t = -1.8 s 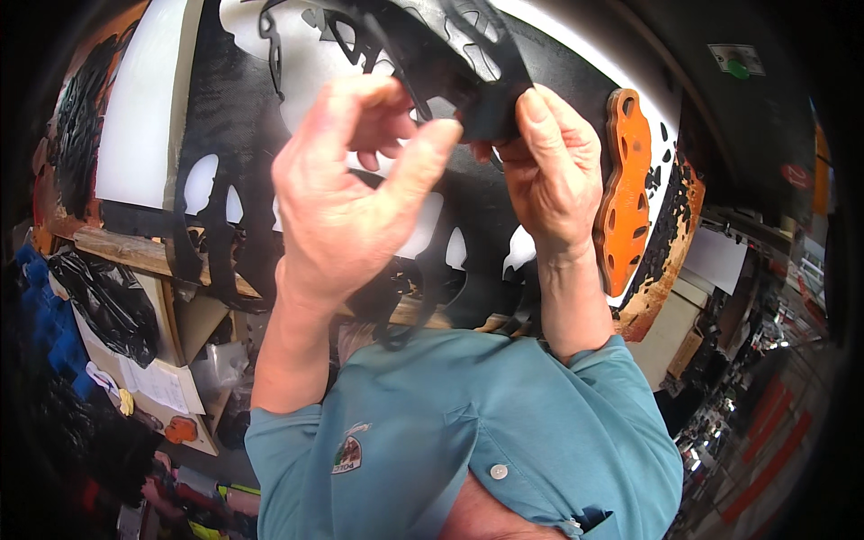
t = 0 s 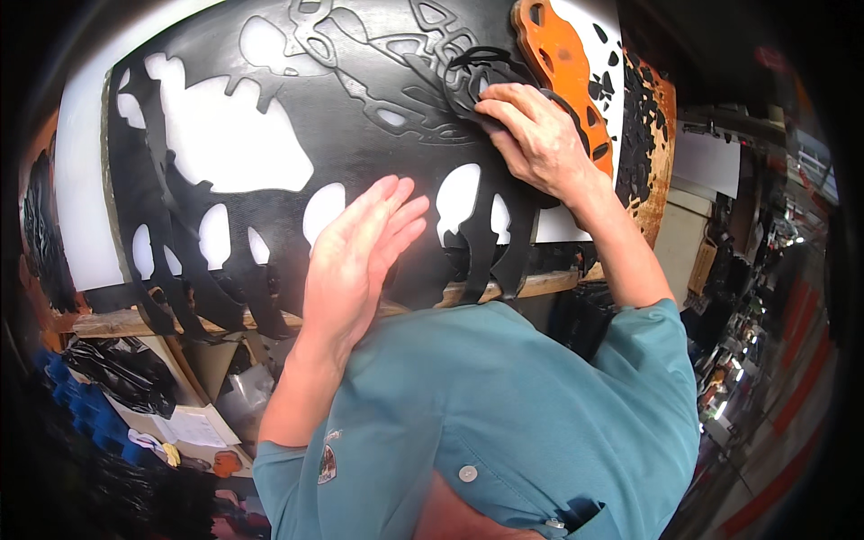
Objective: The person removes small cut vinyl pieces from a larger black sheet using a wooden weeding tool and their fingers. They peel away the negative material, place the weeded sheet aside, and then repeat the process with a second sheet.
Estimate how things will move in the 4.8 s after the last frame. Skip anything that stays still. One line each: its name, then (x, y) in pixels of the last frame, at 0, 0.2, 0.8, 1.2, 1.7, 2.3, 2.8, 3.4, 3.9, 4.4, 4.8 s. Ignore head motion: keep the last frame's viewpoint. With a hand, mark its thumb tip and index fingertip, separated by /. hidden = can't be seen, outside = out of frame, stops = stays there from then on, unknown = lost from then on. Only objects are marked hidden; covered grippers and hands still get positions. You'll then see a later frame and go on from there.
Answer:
black lattice cut-out pieces: (489, 81) (485, 90) (482, 76) (484, 70) (451, 60) (443, 62) (445, 77) (438, 83) (424, 90) (420, 87) (576, 68)
left hand: (372, 205)/(386, 183) (397, 171)/(408, 156) (393, 126)/(402, 112) (426, 72)/(432, 78) (456, 137)/(425, 96) (462, 141)/(443, 99) (424, 152)/(414, 116) (416, 167)/(396, 134) (383, 164)/(388, 142) (407, 139)/(394, 135) (129, 160)/(154, 166)
right hand: (487, 127)/(486, 104) (477, 142)/(481, 106) (483, 116)/(485, 101) (478, 135)/(482, 103) (497, 62)/(458, 88) (519, 115)/(455, 95) (482, 112)/(431, 126) (464, 135)/(419, 111) (430, 151)/(402, 134) (444, 121)/(400, 116) (661, 95)/(644, 85)

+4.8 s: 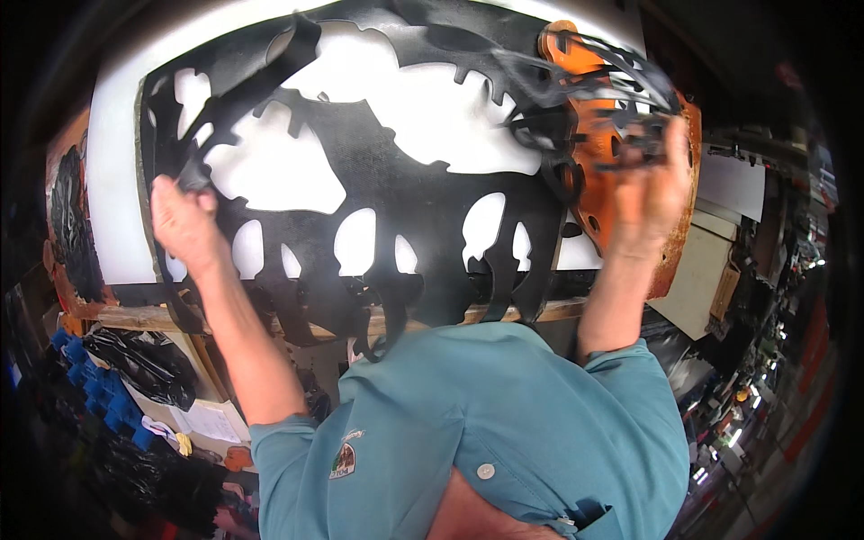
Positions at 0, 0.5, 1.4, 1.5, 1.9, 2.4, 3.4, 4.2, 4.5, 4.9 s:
black lattice cut-out pieces: (601, 97) (662, 53) (320, 256) (315, 265) (256, 284) (155, 239) hidden hidden hidden hidden
orange wooden cutting die: (597, 148) (597, 148) (597, 148) (597, 148) (597, 148) (597, 148) (597, 148) (597, 148) (597, 148) (580, 124)
black scrap strip: (250, 92) (264, 148) (310, 145) stops
left hand: (165, 170)/(190, 177) (172, 237)/(171, 197) (276, 322)/(292, 300) (261, 328)/(277, 305) (201, 351)/(215, 321) (66, 308)/(72, 276) unknown
right hand: (684, 126)/(667, 115) (729, 102)/(706, 74) (463, 154)/(459, 160) (466, 148)/(459, 155) (464, 149)/(457, 156) (477, 145)/(468, 153) (517, 127)/(517, 140) (492, 143)/(498, 164) (467, 149)/(472, 148) (555, 212)/(610, 146)

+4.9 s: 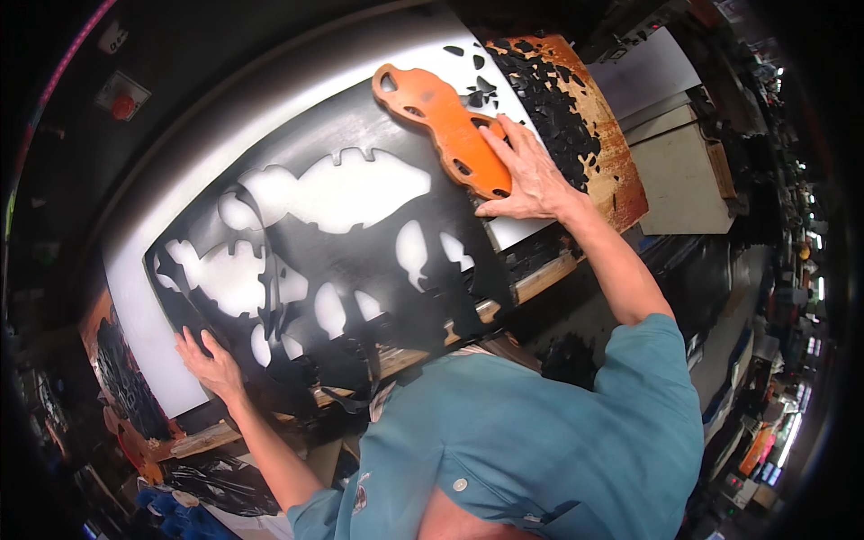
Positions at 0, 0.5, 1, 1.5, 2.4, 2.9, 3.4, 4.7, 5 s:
orange wooden cutting die: (448, 128) (580, 77) (497, 113) (467, 119) (440, 141) (462, 134) (493, 111) (361, 212) (361, 212)
right hand: (483, 207)/(487, 125) (656, 136)/(566, 76) (567, 107)/(482, 116) (477, 142)/(473, 120) (480, 188)/(495, 124) (492, 193)/(484, 116) (570, 146)/(471, 107) (400, 123)/(393, 95) (448, 66)/(442, 47)

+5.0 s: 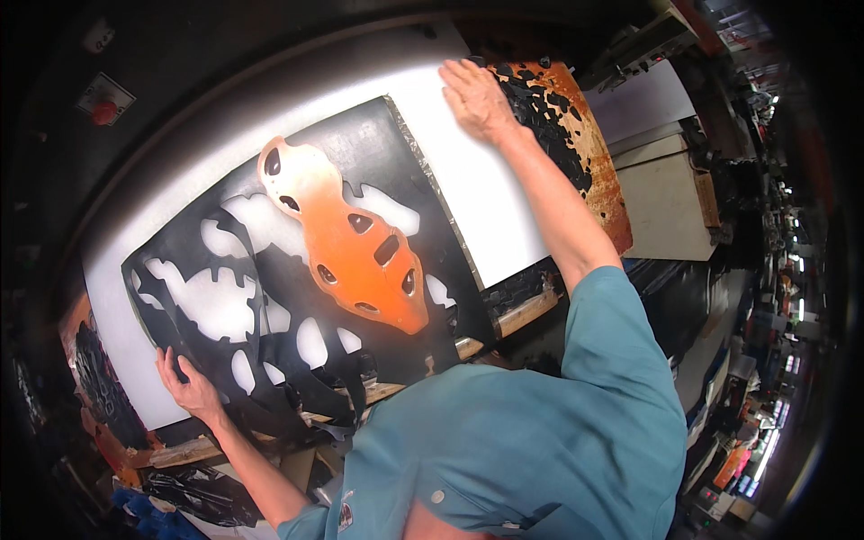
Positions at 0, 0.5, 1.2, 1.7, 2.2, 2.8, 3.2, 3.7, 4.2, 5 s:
orange wooden cutting die: (347, 239) (347, 239) (347, 239) (347, 239) (347, 239) (428, 205) (484, 142) (511, 163) stops
black sheet with cut-out holes: (297, 277) (297, 277) (297, 277) (297, 277) (297, 277) (295, 311) (318, 330) (319, 351) (332, 361) (539, 392)
left hand: (178, 359)/(168, 349) (179, 360)/(168, 351) (179, 365)/(165, 355) (175, 363)/(160, 352) (178, 360)/(165, 353) (183, 370)/(166, 357) (203, 439)/(182, 423) (168, 400)/(169, 392) (225, 398)/(226, 388) (476, 401)/(488, 390)
right hand: (445, 90)/(441, 68) (412, 72)/(417, 57) (480, 172)/(488, 136) (511, 160)/(514, 138) (394, 297)/(404, 217) (470, 275)/(461, 192) (471, 212)/(490, 156) (334, 207)/(342, 147) (512, 358)/(522, 346) (602, 470)/(605, 468)

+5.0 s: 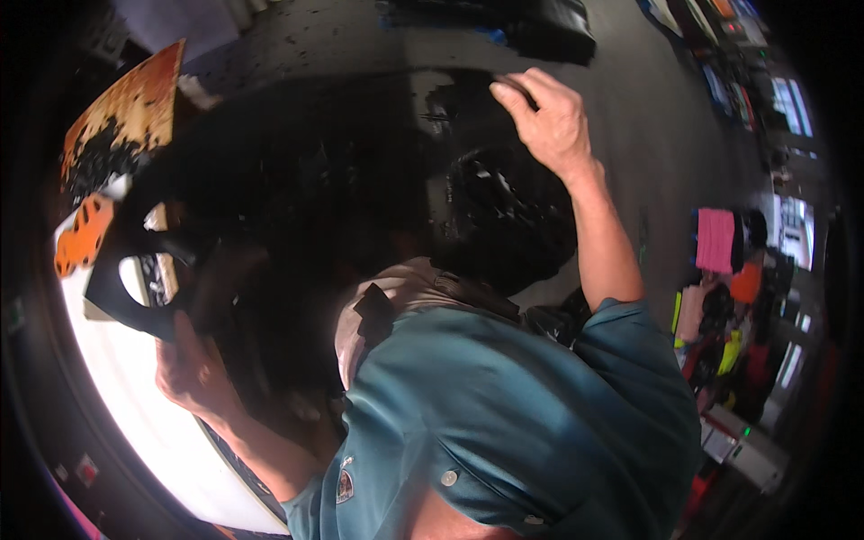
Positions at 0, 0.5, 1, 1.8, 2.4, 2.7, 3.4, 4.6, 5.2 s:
black sheet with cut-out holes: (311, 175) (621, 120) (671, 128) (519, 166) (519, 166) (519, 166) hidden hidden hidden
left hand: (181, 325)/(169, 311) (509, 177)/(476, 203) (628, 176)/(608, 183) (428, 113)/(422, 119) outside/(399, 1) outside outside outside outside
right hand: (496, 90)/(504, 82) (772, 214)/(781, 218) unknown

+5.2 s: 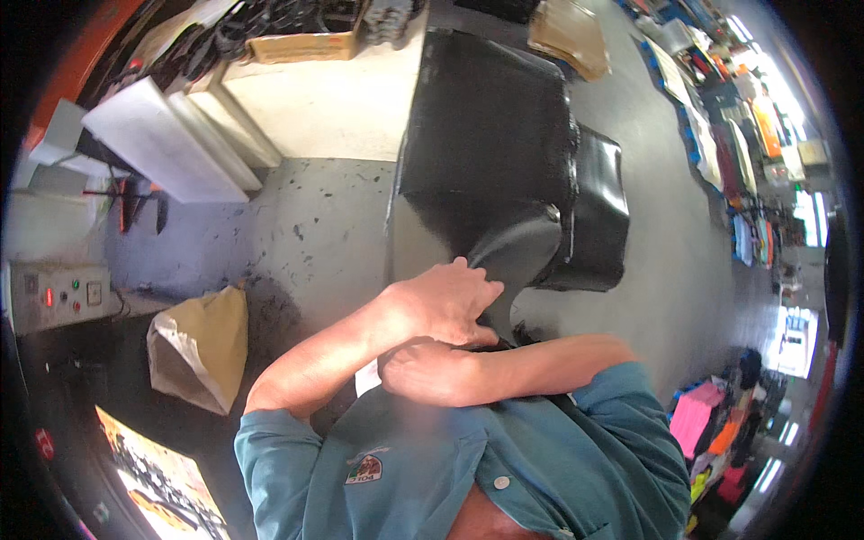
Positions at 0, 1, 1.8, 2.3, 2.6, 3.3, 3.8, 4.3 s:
uncut black sheet: (493, 250) (397, 308) (342, 433) (340, 470) (332, 484) (337, 523) outside outside
left hand: (478, 348)/(487, 296) (410, 413)/(377, 401) (353, 495)/(358, 499) (376, 508)/(379, 502) (345, 528)/(349, 523) outside outside outside
right hand: (398, 375)/(396, 369) (440, 458)/(438, 451) (375, 511)/(373, 504) (337, 522)/(340, 516) (321, 515)/(326, 513) (277, 516)/(279, 506) (293, 536)/(296, 530) outside

